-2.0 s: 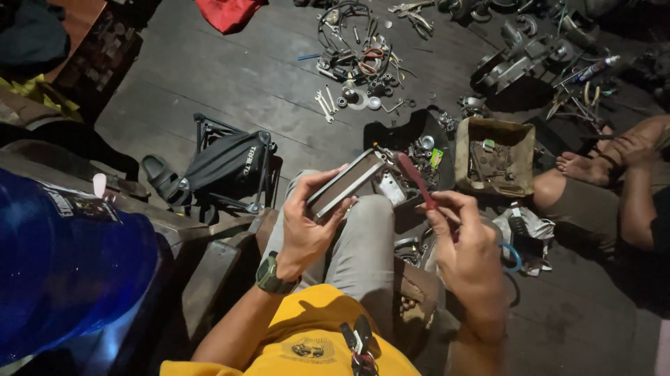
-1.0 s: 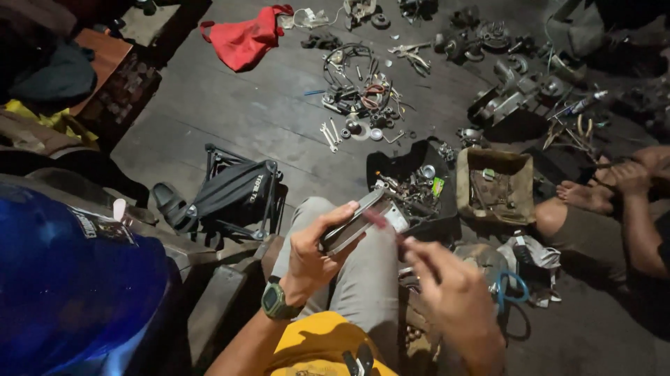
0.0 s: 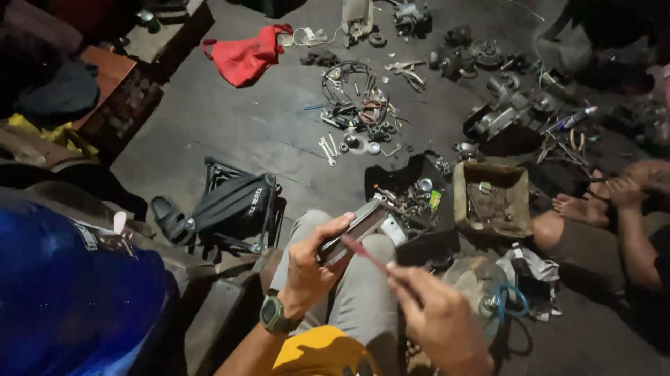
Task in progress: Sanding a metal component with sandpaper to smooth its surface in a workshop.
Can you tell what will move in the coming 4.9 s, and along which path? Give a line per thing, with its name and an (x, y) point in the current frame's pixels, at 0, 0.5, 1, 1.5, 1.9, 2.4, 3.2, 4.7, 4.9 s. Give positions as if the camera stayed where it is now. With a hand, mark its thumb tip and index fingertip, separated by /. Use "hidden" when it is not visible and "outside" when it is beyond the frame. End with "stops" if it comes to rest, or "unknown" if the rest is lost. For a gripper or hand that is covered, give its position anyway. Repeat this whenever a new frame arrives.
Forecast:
flat grey metal component: (352, 234) (351, 237) (354, 237) (347, 231) (348, 233) (345, 233) (340, 240) (378, 237) (377, 236)
red toothbrush: (379, 264) (379, 266) (419, 225) outside (579, 73) (629, 43) (335, 242) (425, 250) (391, 277)
left hand: (354, 252)/(347, 224) (352, 255)/(346, 224) (358, 252)/(350, 226) (353, 250)/(343, 220) (357, 252)/(346, 222) (350, 251)/(340, 224) (349, 253)/(338, 224) (381, 252)/(374, 228) (376, 258)/(372, 228)
right hand: (396, 291)/(393, 270) (391, 290)/(387, 271) (427, 252)/(427, 235) outside/(659, 174) (559, 124)/(582, 97) (592, 80)/(636, 52) (391, 250)/(371, 239) (440, 279)/(432, 254) (418, 297)/(410, 272)

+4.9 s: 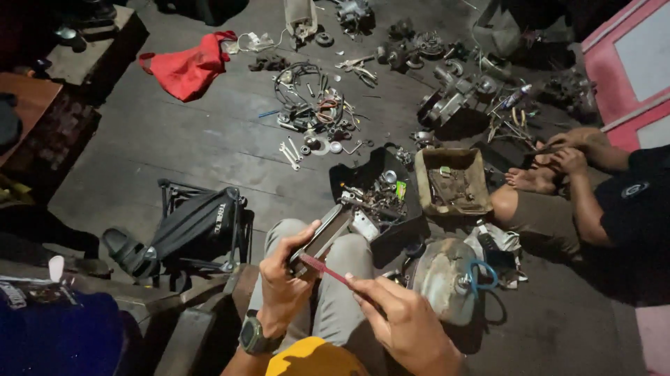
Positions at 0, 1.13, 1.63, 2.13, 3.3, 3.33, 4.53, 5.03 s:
flat grey metal component: (321, 239) (312, 241) stops
red toothbrush: (340, 279) (346, 259) (338, 270) (327, 281) (350, 257) (360, 244) (343, 268) (362, 246)
right hand: (369, 294)/(358, 270) (367, 287)/(356, 261) (364, 299)/(350, 273) (353, 307)/(338, 282) (370, 278)/(363, 254) (377, 267)/(373, 246) (364, 298)/(351, 269) (377, 272)/(372, 248)

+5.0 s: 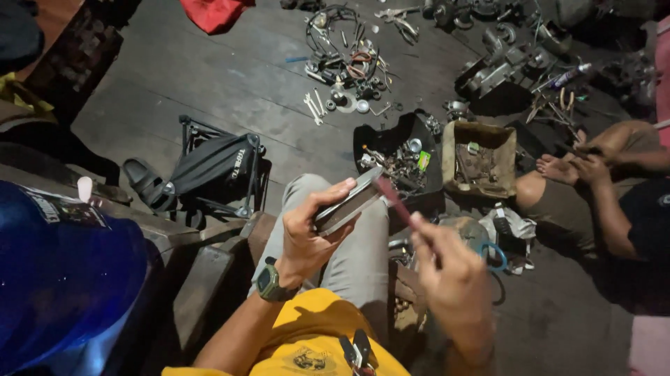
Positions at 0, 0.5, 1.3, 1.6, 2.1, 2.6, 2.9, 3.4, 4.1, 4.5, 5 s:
flat grey metal component: (350, 203) (355, 200) (358, 196) (358, 200) (358, 208) (356, 217) (366, 219) (376, 221) (374, 218) stops
red toothbrush: (404, 214) (398, 214) (367, 238) (388, 227) (387, 240) (392, 242) (405, 245) (411, 253) (385, 260) (396, 252) (398, 248)
left hand: (356, 222)/(347, 197) (359, 219)/(350, 195) (361, 220)/(354, 193) (359, 223)/(353, 193) (362, 228)/(355, 201) (360, 233)/(349, 214) (367, 238)/(361, 212) (378, 242)/(371, 215) (379, 242)/(369, 213) (378, 245)/(373, 213) (379, 238)/(374, 212)
right hand: (416, 243)/(416, 218) (412, 241)/(411, 217) (397, 263)/(390, 235) (407, 260)/(399, 228) (400, 266)/(398, 245) (406, 272)/(405, 255) (417, 272)/(418, 253) (421, 280)/(424, 257) (407, 278)/(406, 259) (403, 278)/(408, 257) (409, 273)/(410, 262)

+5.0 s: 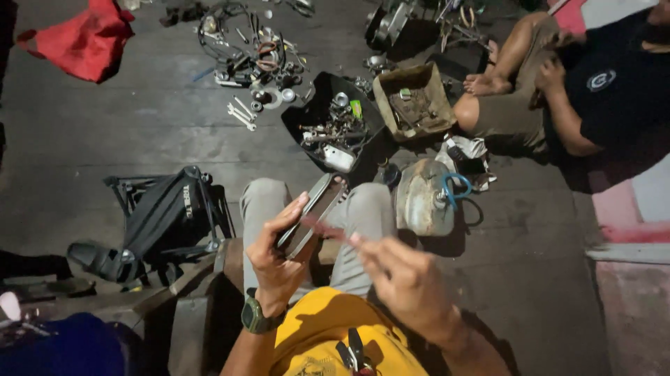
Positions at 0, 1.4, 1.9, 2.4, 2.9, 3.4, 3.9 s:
flat grey metal component: (311, 216) (311, 207) (306, 203) (306, 210) (310, 218) (310, 220) (306, 222)
red toothbrush: (343, 237) (362, 208) (340, 221) (369, 188) (375, 177) (367, 182) (348, 203)
left hand: (321, 236)/(302, 215) (323, 222)/(299, 206) (318, 223)/(297, 201) (320, 218)/(302, 200) (321, 226)/(307, 207) (324, 230)/(309, 209) (320, 232)/(305, 211)
right hand: (362, 256)/(359, 245) (383, 226)/(379, 219) (364, 240)/(353, 220) (376, 192)/(374, 187) (385, 157)/(390, 147) (379, 157)/(376, 144) (358, 173)/(354, 164)

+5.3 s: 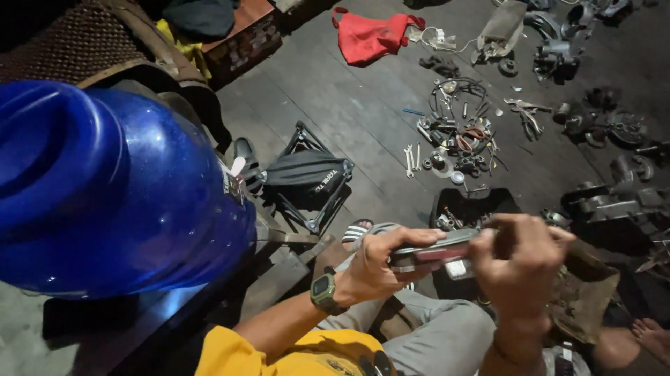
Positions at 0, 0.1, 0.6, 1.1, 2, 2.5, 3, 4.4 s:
flat grey metal component: (431, 252) (432, 249) (439, 255) (443, 258) (448, 265) (448, 260) (457, 265) (463, 274)
red toothbrush: (455, 253) (489, 244) (467, 255) (469, 260) (466, 268) (514, 259) (503, 273) (491, 286)
left hand: (432, 270)/(434, 238) (431, 271)/(433, 238) (437, 276)/(442, 245) (439, 280)/(445, 248) (442, 285)/(452, 254) (440, 282)/(449, 253) (449, 287)/(457, 259) (464, 288)/(466, 266)
right hand: (487, 233)/(491, 226) (521, 227)/(527, 220) (501, 237)/(505, 227) (501, 241)/(504, 231) (496, 249)/(498, 240) (544, 243)/(555, 236) (542, 261)/(545, 252) (549, 274)/(551, 266)

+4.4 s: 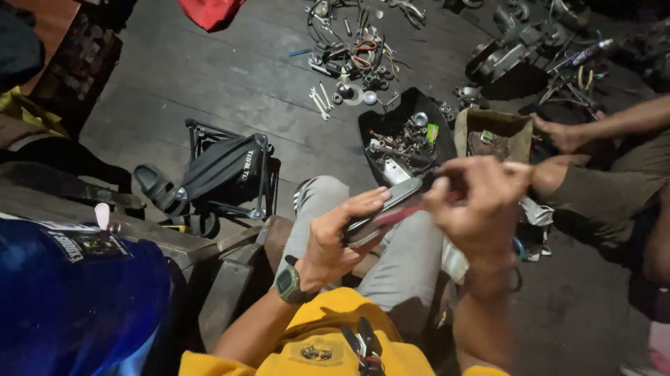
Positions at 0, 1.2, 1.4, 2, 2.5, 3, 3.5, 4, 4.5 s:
flat grey metal component: (383, 212) (379, 210) (378, 205) (373, 199) (376, 201) stops
red toothbrush: (417, 206) (438, 199) (454, 192) (399, 233) (403, 226) (429, 214) (412, 223) (401, 232) (411, 224)
left hand: (389, 225)/(382, 203) (390, 217)/(380, 196) (386, 216)/(376, 193) (378, 215)/(368, 195) (377, 224)/(372, 196) stops
right hand: (459, 171)/(458, 163) (454, 179)/(461, 174) (463, 180)/(476, 184) (415, 243)/(414, 225) (413, 248)/(413, 230) (430, 242)/(430, 225) (425, 243)/(426, 224) stops

